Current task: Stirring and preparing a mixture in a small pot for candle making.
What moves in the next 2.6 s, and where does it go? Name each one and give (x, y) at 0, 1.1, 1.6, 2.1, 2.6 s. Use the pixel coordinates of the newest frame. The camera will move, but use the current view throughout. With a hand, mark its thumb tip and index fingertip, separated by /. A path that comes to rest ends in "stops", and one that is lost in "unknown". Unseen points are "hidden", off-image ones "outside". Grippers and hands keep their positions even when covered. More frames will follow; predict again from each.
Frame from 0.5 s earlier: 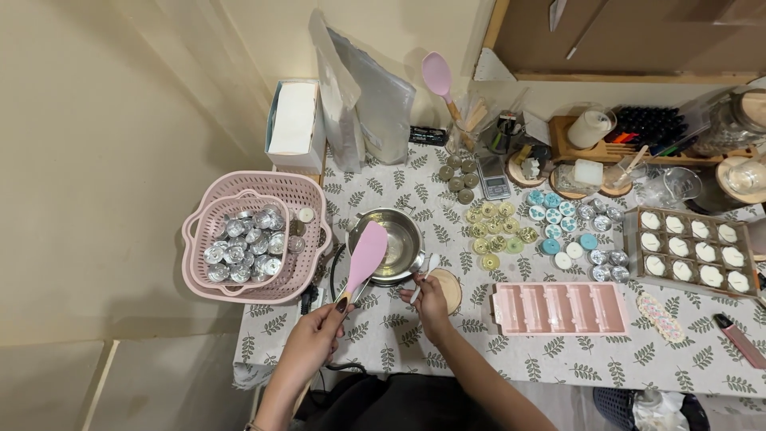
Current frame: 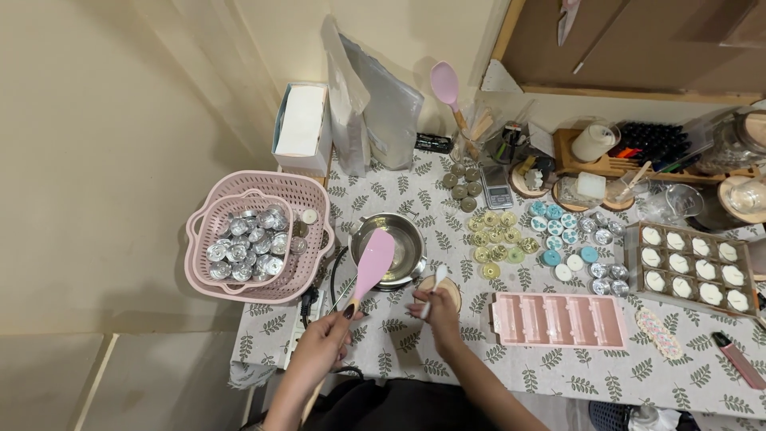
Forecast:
small white plastic spoon: (433, 291) (413, 264) (410, 259) (412, 246) (410, 239)
right hand: (432, 291)/(424, 291) (424, 271)/(417, 260) (422, 264)/(415, 252) (427, 252)/(420, 243) (420, 246)/(414, 237)

